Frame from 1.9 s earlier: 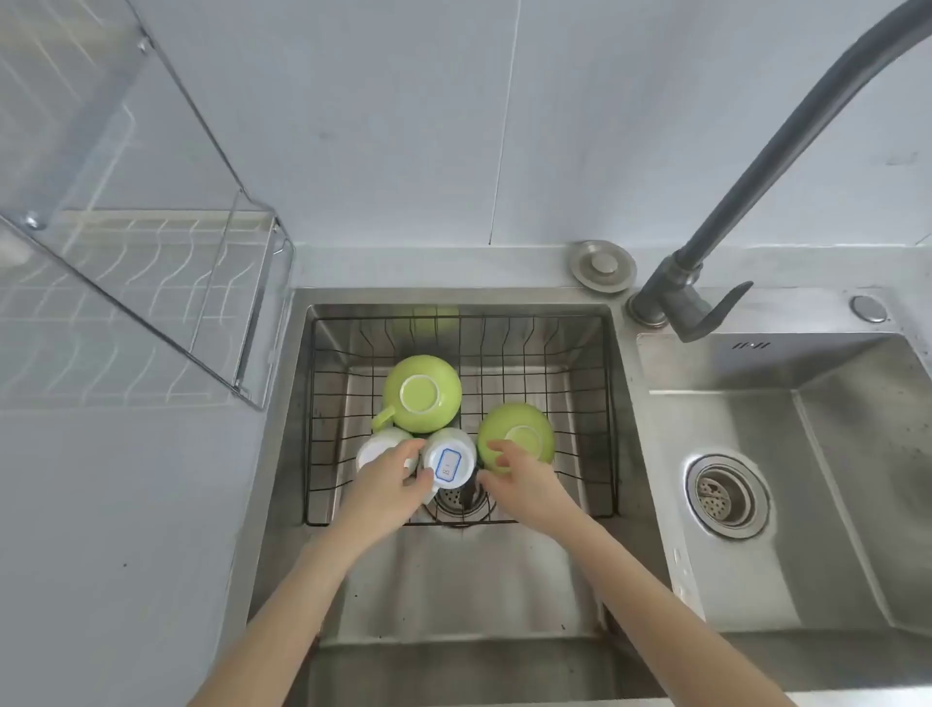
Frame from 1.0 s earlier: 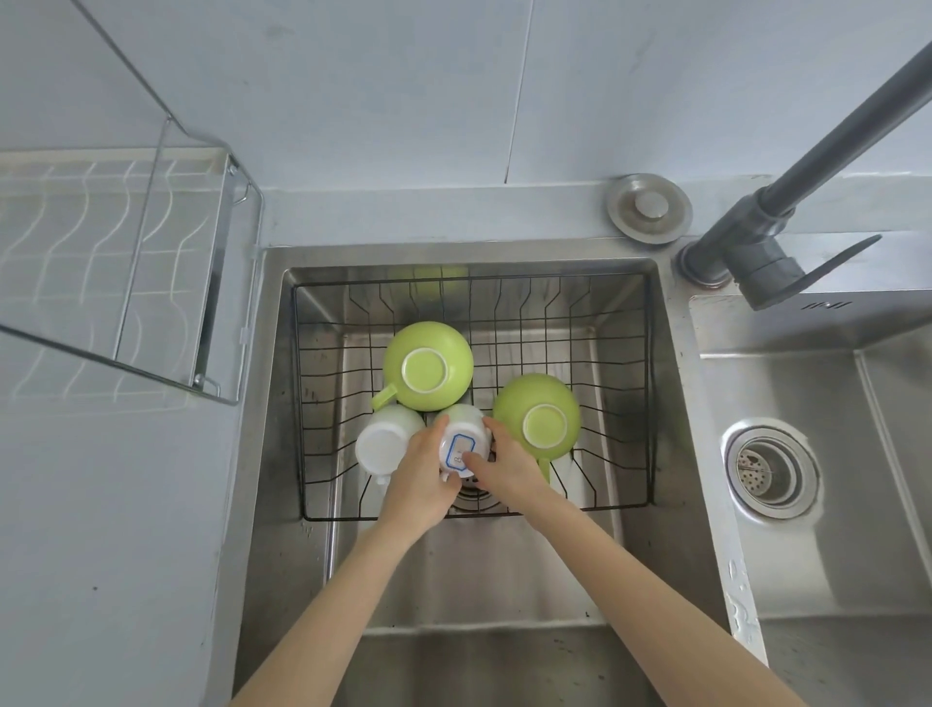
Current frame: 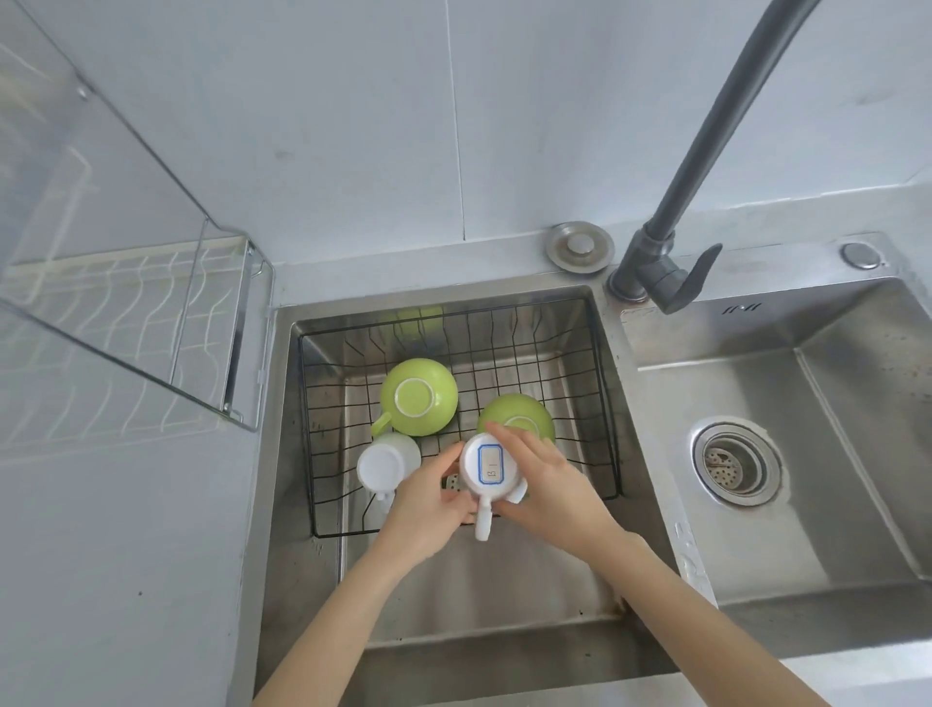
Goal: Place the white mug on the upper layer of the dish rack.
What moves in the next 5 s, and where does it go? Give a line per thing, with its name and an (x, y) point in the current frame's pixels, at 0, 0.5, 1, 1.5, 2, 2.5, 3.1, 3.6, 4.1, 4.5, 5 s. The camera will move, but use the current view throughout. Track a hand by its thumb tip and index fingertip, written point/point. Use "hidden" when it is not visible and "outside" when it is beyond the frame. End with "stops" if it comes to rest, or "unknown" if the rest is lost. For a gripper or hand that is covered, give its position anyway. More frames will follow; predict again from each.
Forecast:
white mug with blue label: (492, 468) (507, 454) (334, 477) outside outside outside outside outside outside stops
left hand: (460, 495)/(492, 447) (485, 492)/(491, 409) (333, 528)/(287, 391) outside outside outside outside outside outside unknown
right hand: (480, 495)/(481, 417) (500, 492)/(497, 389) (322, 537)/(286, 341) unknown

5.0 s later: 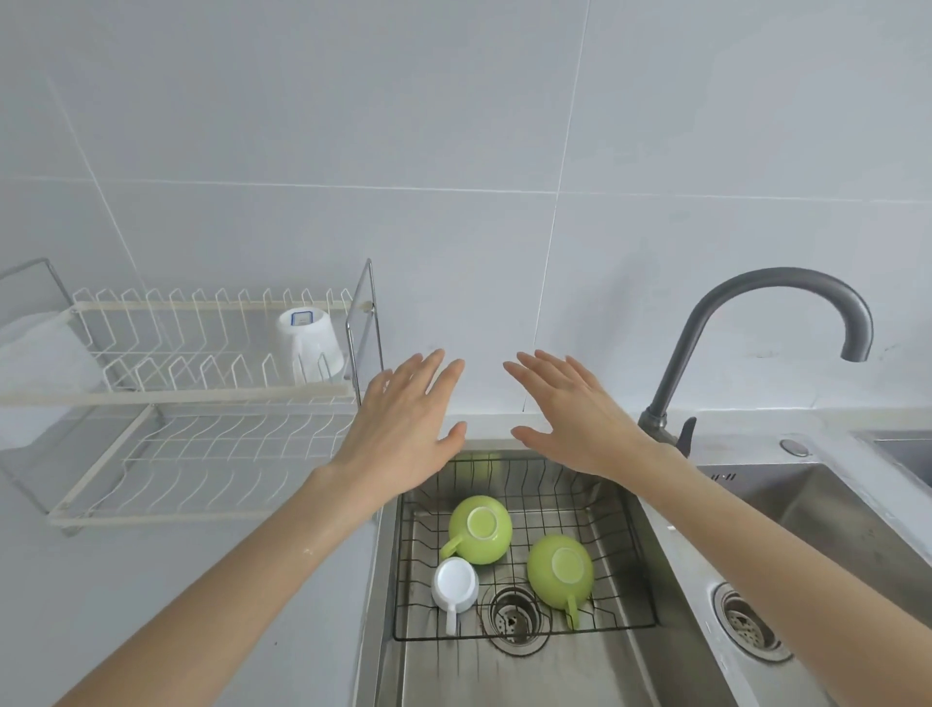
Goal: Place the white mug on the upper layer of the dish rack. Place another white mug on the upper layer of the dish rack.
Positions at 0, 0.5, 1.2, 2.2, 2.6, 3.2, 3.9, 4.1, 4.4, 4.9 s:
plain white mug: (454, 585) (454, 585) (456, 586) (462, 595) (468, 583) (488, 518) (420, 468) (375, 441) (290, 387) (169, 300)
left hand: (465, 413)/(458, 348) (466, 504)/(456, 453) (450, 572)/(442, 554) (448, 596)/(456, 552) (468, 589)/(468, 542) (494, 542)/(481, 480) (417, 502)/(408, 423) (368, 474)/(359, 392) (273, 420)/(275, 335) (151, 313)/(160, 258)
right hand: (509, 422)/(502, 354) (498, 517)/(495, 459) (468, 570)/(476, 552) (472, 565)/(467, 575) (482, 550)/(472, 555) (507, 533)/(491, 480) (421, 500)/(424, 423) (374, 470)/(381, 391) (283, 411)/(288, 330) (159, 311)/(173, 248)

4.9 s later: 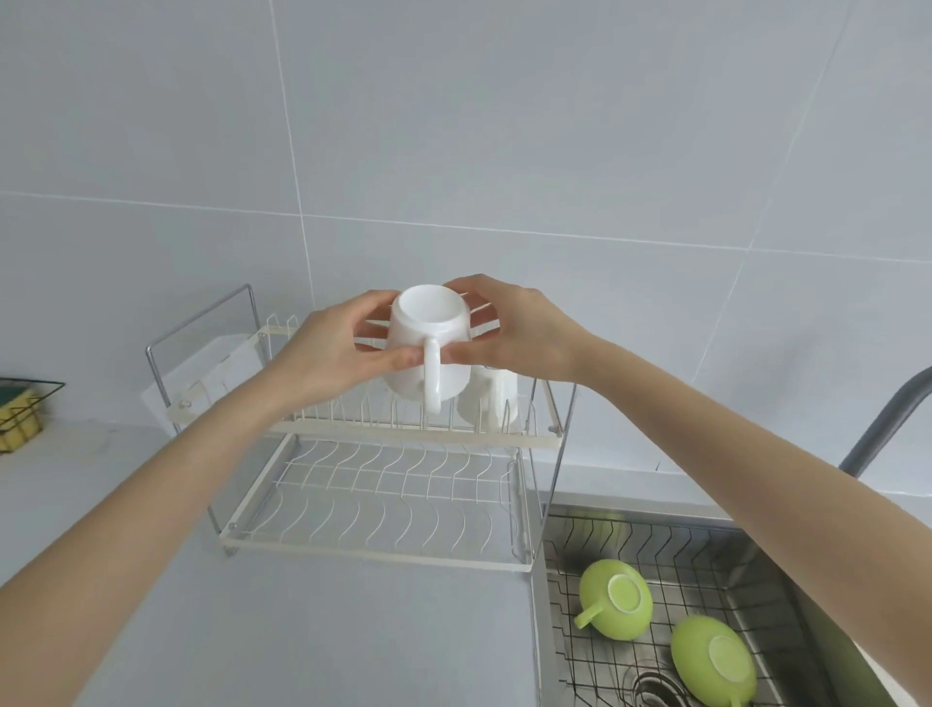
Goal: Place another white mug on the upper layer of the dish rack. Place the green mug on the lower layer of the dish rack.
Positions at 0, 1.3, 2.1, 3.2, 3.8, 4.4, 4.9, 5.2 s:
plain white mug: (428, 340) (370, 381) stops
left hand: (431, 354)/(423, 297) (366, 383)/(373, 356) (350, 381)/(356, 345) (664, 408)/(650, 336) (774, 524)/(740, 459) (744, 597)/(709, 560) (725, 648)/(700, 630) (717, 656)/(684, 634)
right hand: (435, 352)/(436, 288) (371, 385)/(387, 352) (391, 375)/(393, 331) (718, 439)/(703, 364) (815, 534)/(787, 472) (774, 607)/(757, 576) (733, 646)/(728, 622) (728, 647)/(724, 620)

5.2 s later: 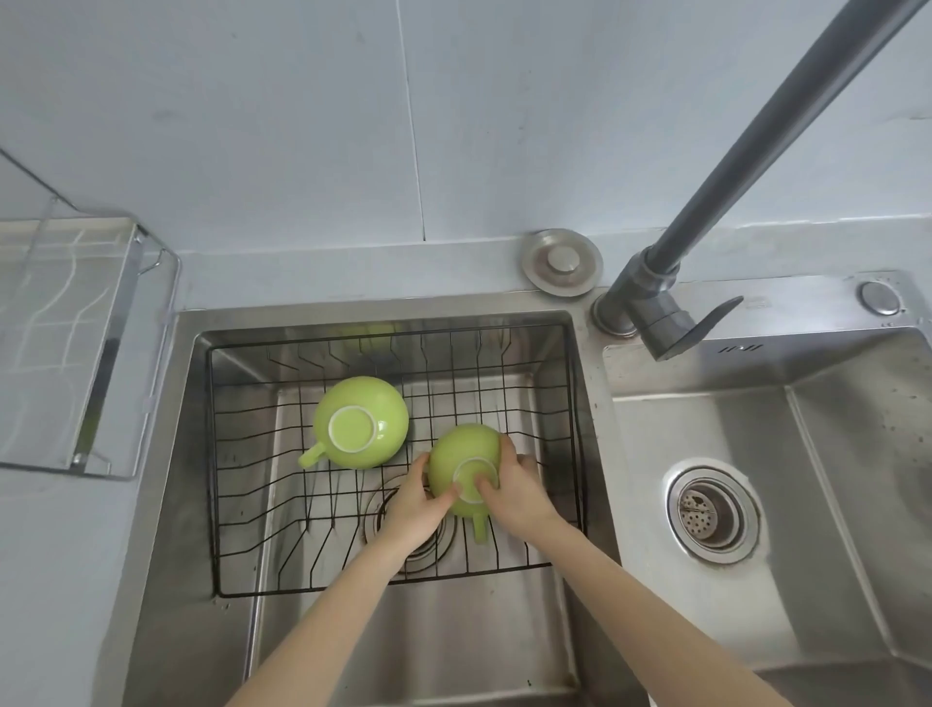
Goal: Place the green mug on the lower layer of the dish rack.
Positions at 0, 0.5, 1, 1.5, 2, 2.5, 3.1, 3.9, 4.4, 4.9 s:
round green mug: (469, 468) (464, 472) (466, 486) (438, 527) (310, 598) (19, 665) outside outside outside outside
left hand: (459, 487)/(440, 456) (452, 487)/(434, 454) (451, 551)/(422, 459) (426, 632)/(370, 491) outside/(203, 550) outside outside outside outside outside
right hand: (480, 472)/(499, 429) (468, 474)/(496, 429) (465, 489)/(503, 431) (417, 619)/(486, 452) outside/(357, 512) outside/(39, 580) outside outside outside outside

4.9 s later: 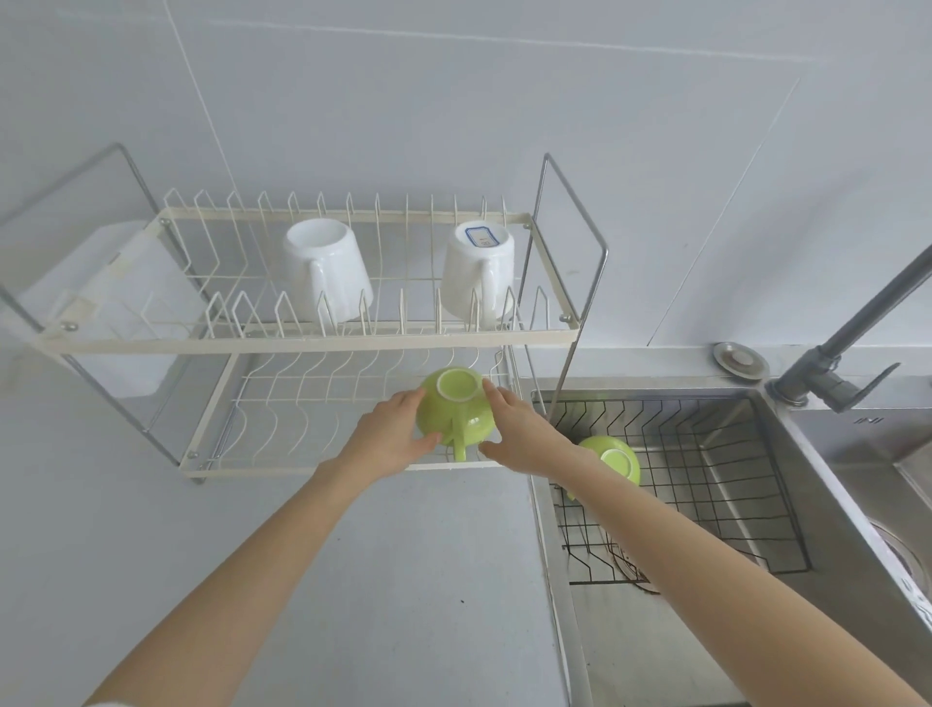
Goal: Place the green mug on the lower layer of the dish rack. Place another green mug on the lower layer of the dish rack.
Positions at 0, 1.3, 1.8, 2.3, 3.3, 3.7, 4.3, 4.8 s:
round green mug: (610, 461) (610, 461) (610, 461) (612, 462) (638, 468) (672, 479) (618, 520) (495, 533)
left hand: (440, 434)/(426, 385) (663, 497)/(636, 449) (642, 462)/(613, 429) (615, 457)/(586, 433) (642, 463)/(609, 436) (668, 504)/(636, 445) (618, 566)/(572, 488) (483, 582)/(442, 501)
right hand: (482, 442)/(484, 376) (695, 523)/(675, 462) (670, 496)/(661, 461) (633, 473)/(634, 466) (655, 464)/(657, 454) (700, 462)/(683, 453) (648, 496)/(642, 466) (499, 528)/(524, 468)

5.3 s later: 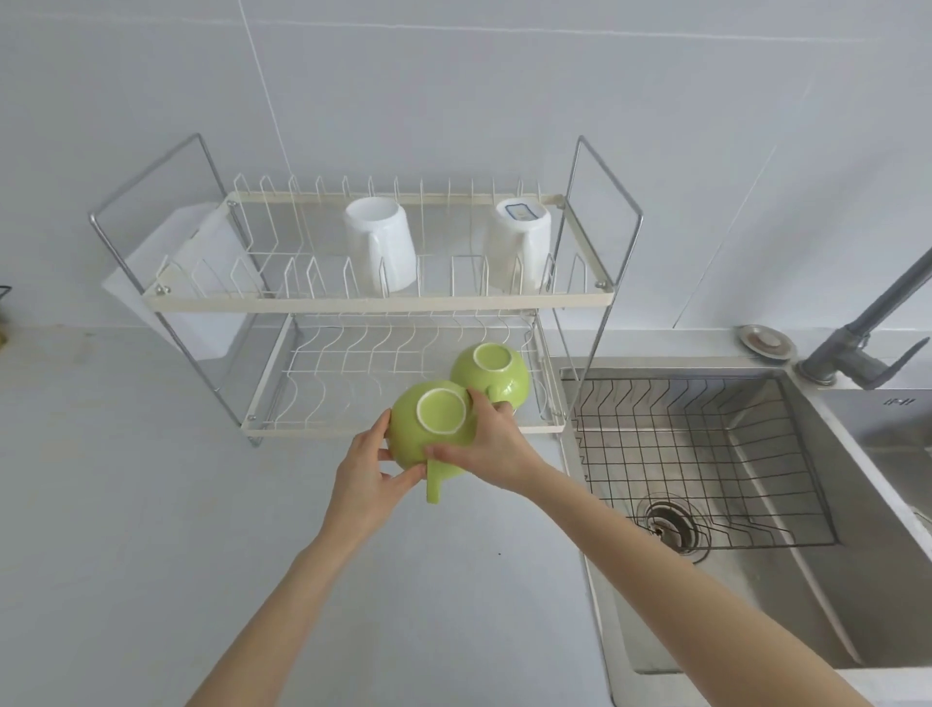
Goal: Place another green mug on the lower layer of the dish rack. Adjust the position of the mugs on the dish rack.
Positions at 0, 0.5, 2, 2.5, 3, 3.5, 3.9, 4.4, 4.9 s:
round green mug: (434, 427) (395, 381) (399, 377) (414, 379) (432, 382) stops
left hand: (426, 464)/(393, 403) (390, 405)/(358, 364) (388, 384)/(369, 352) (420, 389)/(391, 342) (438, 391)/(410, 345) (443, 386)/(413, 340) (443, 387)/(413, 340) (436, 390)/(413, 341) (455, 382)/(443, 324)
right hand: (424, 451)/(468, 382) (379, 398)/(422, 340) (451, 366)/(466, 323) (476, 397)/(502, 342) (496, 396)/(520, 340) (501, 398)/(525, 342) (503, 400)/(523, 340) (499, 399)/(512, 337) (532, 401)/(531, 326)

